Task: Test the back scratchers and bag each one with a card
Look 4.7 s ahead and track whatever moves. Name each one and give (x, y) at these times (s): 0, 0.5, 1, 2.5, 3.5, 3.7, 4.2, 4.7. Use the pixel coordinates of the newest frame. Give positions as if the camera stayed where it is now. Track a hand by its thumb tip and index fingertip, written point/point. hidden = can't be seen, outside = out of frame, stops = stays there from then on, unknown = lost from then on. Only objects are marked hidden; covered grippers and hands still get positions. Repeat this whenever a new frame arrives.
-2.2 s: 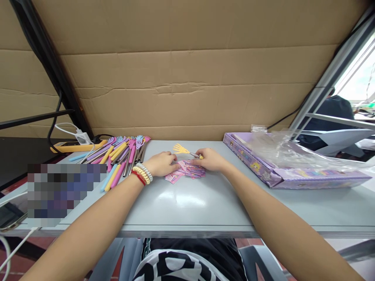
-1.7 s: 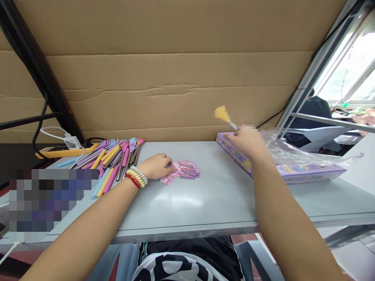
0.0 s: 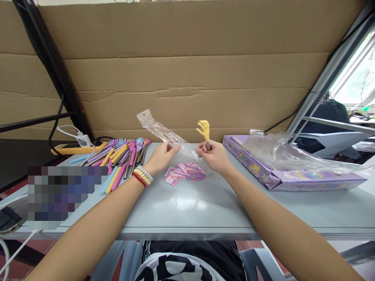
yellow back scratcher: (207, 142) (208, 147) (204, 150) (194, 154) (175, 144) (173, 143) (170, 144) (173, 140)
clear plastic bag: (167, 135) (159, 130) (154, 128) (147, 114) (151, 125) (150, 125) (160, 135) (170, 137)
left hand: (180, 148)/(177, 147) (169, 139)/(168, 146) (182, 145)/(180, 149) (182, 142)/(181, 145) (180, 141)/(179, 147) (176, 141)/(177, 146) (178, 143)/(178, 151) (187, 151)/(186, 160)
right hand: (197, 150)/(208, 153) (197, 153)/(209, 152) (191, 156)/(196, 155) (189, 155)/(189, 144) (188, 161)/(189, 148) (191, 162)/(189, 145) (187, 166)/(191, 159) (186, 164)/(192, 157)

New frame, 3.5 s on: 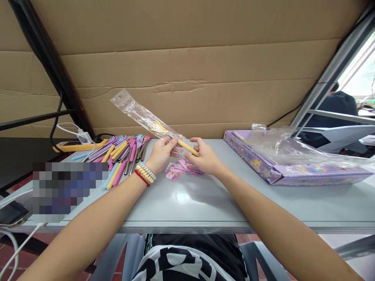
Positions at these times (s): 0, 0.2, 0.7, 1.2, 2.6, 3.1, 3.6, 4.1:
yellow back scratcher: (175, 140) (172, 138) (169, 139) (172, 135) (177, 135) (179, 142) (178, 137) (166, 133)
clear plastic bag: (149, 121) (148, 121) (160, 131) (170, 132) (176, 130) (178, 138) (177, 133) (164, 130)
left hand: (179, 137)/(179, 142) (176, 136)/(177, 142) (178, 139)/(178, 146) (187, 146)/(186, 155) (187, 145)/(181, 141) (189, 147)/(185, 147) (188, 150)/(185, 150) (178, 144)/(175, 144)
right hand: (188, 156)/(189, 143) (191, 157)/(189, 141) (186, 161)/(191, 155) (185, 160)/(192, 153) (179, 167)/(181, 138) (183, 166)/(179, 148) (184, 163)/(180, 150) (183, 176)/(176, 149)

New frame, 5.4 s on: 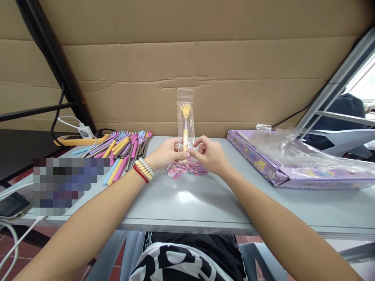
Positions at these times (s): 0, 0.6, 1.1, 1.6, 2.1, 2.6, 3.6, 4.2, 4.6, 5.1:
yellow back scratcher: (186, 130) (183, 127) (192, 136) (195, 139) (197, 140) (193, 142) (187, 136) (191, 143) (191, 149) (190, 152)
clear plastic bag: (186, 125) (184, 126) (196, 134) (200, 138) (200, 139) (199, 139) (195, 136) (196, 142) (196, 147) (195, 149)
small purple-pink card: hidden (193, 160) (203, 144) (221, 130) (223, 131) (229, 134) (227, 132) (225, 135) (223, 139) (222, 140)
left hand: (194, 156)/(192, 147) (178, 151)/(176, 152) (178, 146)/(179, 148) (179, 148)/(180, 147) (178, 148)/(181, 148) (176, 148)/(178, 147) (169, 134)/(166, 135) (177, 145)/(175, 141) (178, 153)/(177, 145) (177, 159)/(179, 150)
right hand: (189, 150)/(196, 150) (192, 161)/(196, 160) (203, 140)/(206, 143) (222, 133)/(224, 137) (224, 136)/(226, 139) (229, 138)/(233, 139) (227, 135)/(236, 133) (226, 138)/(230, 132) (224, 142)/(227, 135) (221, 144)/(227, 136)

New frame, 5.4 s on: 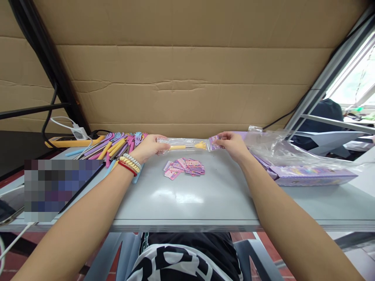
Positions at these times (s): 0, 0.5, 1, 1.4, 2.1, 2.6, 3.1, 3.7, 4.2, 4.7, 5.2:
yellow back scratcher: (186, 147) (184, 140) (181, 135) (179, 134) (180, 134) (182, 136) (186, 137) (194, 148) (194, 148) (176, 128) (180, 128)
clear plastic bag: (190, 145) (188, 138) (185, 133) (183, 132) (184, 131) (185, 133) (189, 134) (196, 146) (196, 147) (175, 125) (180, 124)
small purple-pink card: (214, 143) (214, 140) (215, 138) (213, 137) (213, 137) (213, 138) (219, 133) (219, 134) (216, 125) (173, 98) (176, 94)
left hand: (172, 149)/(170, 142) (167, 136)/(164, 137) (160, 129)/(157, 128) (158, 127)/(155, 127) (160, 128)/(157, 127) (162, 129)/(159, 129) (168, 133)/(161, 135) (178, 160)/(177, 150) (185, 172)/(188, 165) (188, 147)/(182, 146) (193, 154)/(188, 147)
right hand: (215, 143)/(216, 139) (217, 142)/(218, 136) (217, 136)/(219, 136) (218, 136)/(218, 135) (215, 135)/(217, 135) (219, 129)/(220, 139) (213, 133)/(216, 134) (218, 135)/(226, 134) (225, 126)/(227, 127) (187, 155)/(187, 155) (183, 162)/(186, 159)

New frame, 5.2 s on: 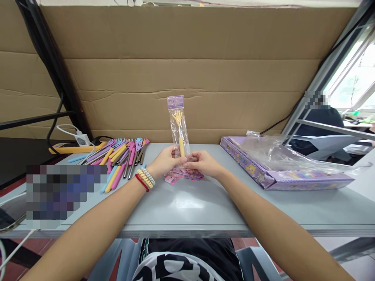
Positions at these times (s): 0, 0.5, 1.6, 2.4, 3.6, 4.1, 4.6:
yellow back scratcher: (180, 134) (177, 138) (222, 154) hidden (221, 152) stops
clear plastic bag: (179, 130) (176, 134) (220, 153) hidden (221, 151) stops
small purple-pink card: (175, 102) (168, 109) (207, 142) hidden (214, 139) stops
clear plastic bag: hidden hidden hidden hidden hidden (274, 147) (271, 124)
left hand: (192, 160)/(187, 153) (192, 159)/(187, 152) (186, 160)/(184, 155) (187, 167)/(184, 161) (173, 160)/(172, 158) (169, 159)/(169, 159) (161, 156)/(162, 154)
right hand: (183, 167)/(186, 164) (186, 156)/(191, 160) (221, 153)/(221, 151) unknown

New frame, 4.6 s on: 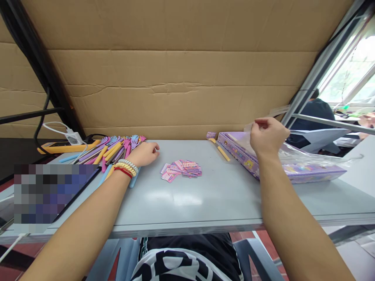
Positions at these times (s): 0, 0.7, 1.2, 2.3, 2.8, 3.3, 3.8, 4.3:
clear plastic bag: (268, 119) (196, 150) (197, 154) stops
pink back scratcher with metal shaft: hidden hidden (135, 152) (182, 149) (195, 145) (197, 145) (210, 138) (205, 144)
left hand: (158, 153)/(159, 151) (151, 152)/(152, 152) (137, 151)/(136, 153) (167, 155)/(163, 158) (163, 149)/(158, 152) (149, 144)/(148, 149) (126, 155)/(123, 155) (126, 158)/(124, 159)
right hand: (254, 126)/(252, 123) (211, 156)/(216, 158) (205, 157)/(210, 160) (195, 158)/(193, 132) (198, 146)/(198, 143) (198, 145)/(201, 145) (207, 139)/(207, 133) (203, 143)/(200, 138)

